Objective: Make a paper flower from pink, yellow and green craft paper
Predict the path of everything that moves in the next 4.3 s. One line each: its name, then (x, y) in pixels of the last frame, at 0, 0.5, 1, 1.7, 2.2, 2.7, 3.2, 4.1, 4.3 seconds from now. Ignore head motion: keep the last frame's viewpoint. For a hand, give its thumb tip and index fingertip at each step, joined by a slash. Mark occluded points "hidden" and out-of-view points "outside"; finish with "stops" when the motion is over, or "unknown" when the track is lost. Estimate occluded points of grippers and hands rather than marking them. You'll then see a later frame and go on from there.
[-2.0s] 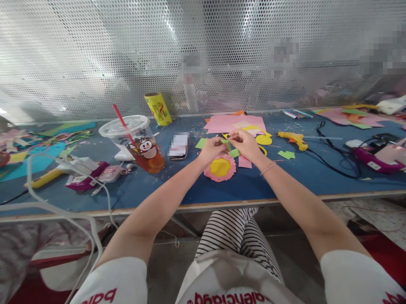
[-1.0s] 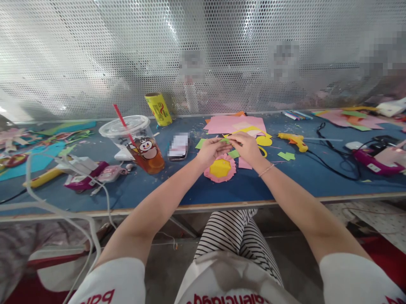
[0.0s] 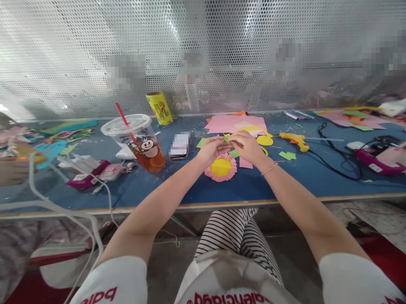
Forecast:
right hand: (233, 143)/(227, 143) (233, 144)/(225, 145) (234, 143)/(225, 142) (233, 140)/(231, 142) (232, 141)/(229, 141) (233, 139)/(233, 139) (231, 139)/(235, 135) (231, 139)/(230, 137) (233, 139)/(231, 140)

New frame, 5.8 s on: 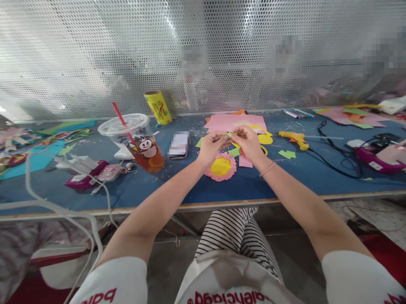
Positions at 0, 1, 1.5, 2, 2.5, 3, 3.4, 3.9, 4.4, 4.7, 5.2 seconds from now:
right hand: (231, 136)/(234, 132) (231, 138)/(232, 135) (232, 137)/(233, 137) (231, 138)/(232, 139) (230, 139)/(230, 139) (232, 140)/(228, 140) (231, 141)/(228, 141) (234, 143)/(226, 143) (232, 146)/(224, 142) (231, 144)/(225, 138) (232, 139)/(230, 140)

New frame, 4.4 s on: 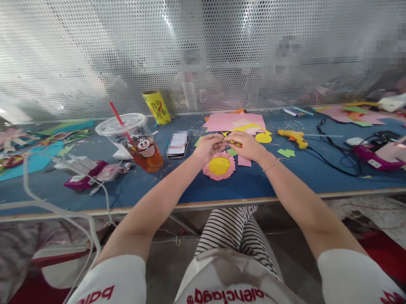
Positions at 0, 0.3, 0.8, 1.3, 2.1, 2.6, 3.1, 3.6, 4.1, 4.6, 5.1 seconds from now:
small folded green paper: (226, 140) (226, 138) (226, 137) (224, 136) (226, 138) (226, 137) (224, 135) (224, 137) (219, 136) (214, 141) (214, 141)
left hand: (223, 137)/(223, 137) (225, 137)/(222, 136) (225, 135)/(226, 137) (227, 139)/(226, 139) (226, 139)/(227, 139) (225, 136)/(225, 136) (228, 140)/(227, 139) (224, 140)/(224, 139) (220, 138)/(222, 139) (209, 150)/(215, 151) (212, 143)/(216, 142)
right hand: (231, 145)/(223, 141) (229, 143)/(224, 137) (231, 138)/(228, 139) (229, 138)/(227, 137) (233, 144)/(224, 140) (231, 135)/(227, 133) (230, 139)/(226, 137) (227, 141)/(225, 139) (238, 133)/(235, 131) (238, 149)/(232, 146) (236, 142)/(234, 141)

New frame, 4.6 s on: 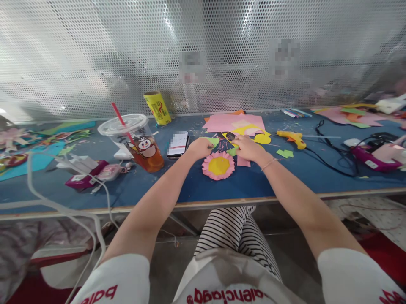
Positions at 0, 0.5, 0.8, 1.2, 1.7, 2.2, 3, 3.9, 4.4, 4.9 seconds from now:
green paper rectangle: (233, 151) (231, 145) (227, 140) (216, 133) (215, 131) (204, 121) (212, 122) (217, 126) (216, 132) (223, 138)
red and yellow handled scissors: (244, 152) (244, 152) (244, 152) (239, 145) (240, 147) (237, 139) (228, 143) (228, 141) (239, 145) hidden
left hand: (209, 151)/(214, 151) (212, 144)/(215, 142) (226, 144)/(222, 145) (219, 139)/(216, 135) (214, 132)/(211, 134) (207, 127)/(200, 132) (213, 129)/(206, 133) (218, 132)/(211, 135) (217, 134)/(213, 134) (224, 141)/(221, 140)
right hand: (237, 150)/(232, 146) (235, 142)/(233, 142) (232, 139)/(230, 135) (241, 150)/(245, 146) (243, 151)/(248, 151) (230, 145)/(235, 144) (221, 144)/(229, 148) (222, 141)/(228, 150) (243, 144)/(248, 140) (228, 144)/(224, 146)

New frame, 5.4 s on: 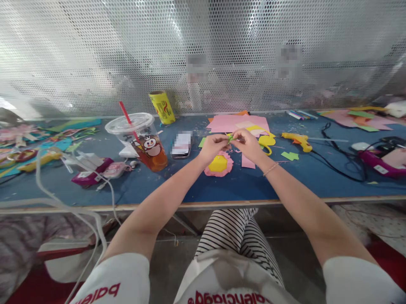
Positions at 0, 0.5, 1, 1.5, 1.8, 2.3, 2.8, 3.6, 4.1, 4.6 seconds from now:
green paper rectangle: (230, 138) (232, 140) (233, 139) (232, 138) (230, 138) (230, 137) (233, 141) (214, 133) (215, 133) (223, 141)
red and yellow handled scissors: hidden hidden hidden hidden hidden hidden hidden (246, 146) (250, 138) (274, 126)
left hand: (231, 142)/(231, 140) (231, 141)/(231, 140) (232, 142)/(232, 140) (232, 144)/(233, 142) (233, 142)/(231, 141) (232, 139)/(229, 139) (232, 144)/(230, 141) (213, 137)/(212, 133) (213, 136)/(212, 133) (221, 143)/(222, 142)
right hand: (232, 142)/(234, 140) (231, 141)/(235, 139) (231, 141)/(235, 139) (231, 141)/(234, 139) (232, 140)/(234, 139) (234, 138)/(233, 137) (237, 138)/(234, 139) (247, 149)/(255, 146) (252, 140)/(257, 142) (266, 126)/(271, 121)

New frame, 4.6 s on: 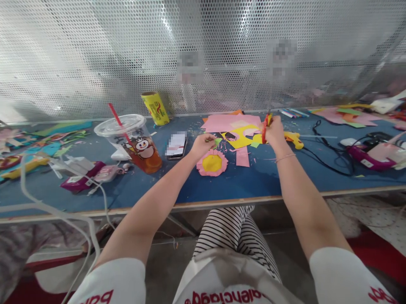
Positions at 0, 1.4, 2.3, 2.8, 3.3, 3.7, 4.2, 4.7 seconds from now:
green paper rectangle: (218, 141) (214, 133) (237, 158) (236, 158) (224, 139) (214, 133) (203, 130) (225, 148)
red and yellow handled scissors: (266, 125) (238, 136) (242, 150) (242, 150) (242, 150) (239, 149) (242, 135) (238, 134)
small green paper scrap: (280, 153) (280, 153) (281, 168) (304, 186) (276, 150) (277, 152) stops
left hand: (216, 143)/(217, 142) (213, 136)/(210, 136) (231, 158)/(238, 158) (230, 158)/(237, 157) (227, 144)/(223, 143) (217, 137)/(214, 137) (208, 132)/(207, 133) (224, 152)/(222, 154)
right hand: (259, 125)/(263, 120) (232, 141)/(238, 138) (287, 183)/(276, 173) (309, 187)/(304, 185) (277, 144)/(271, 145) (244, 156)/(247, 154) (237, 140)/(243, 142) (226, 146)/(233, 145)

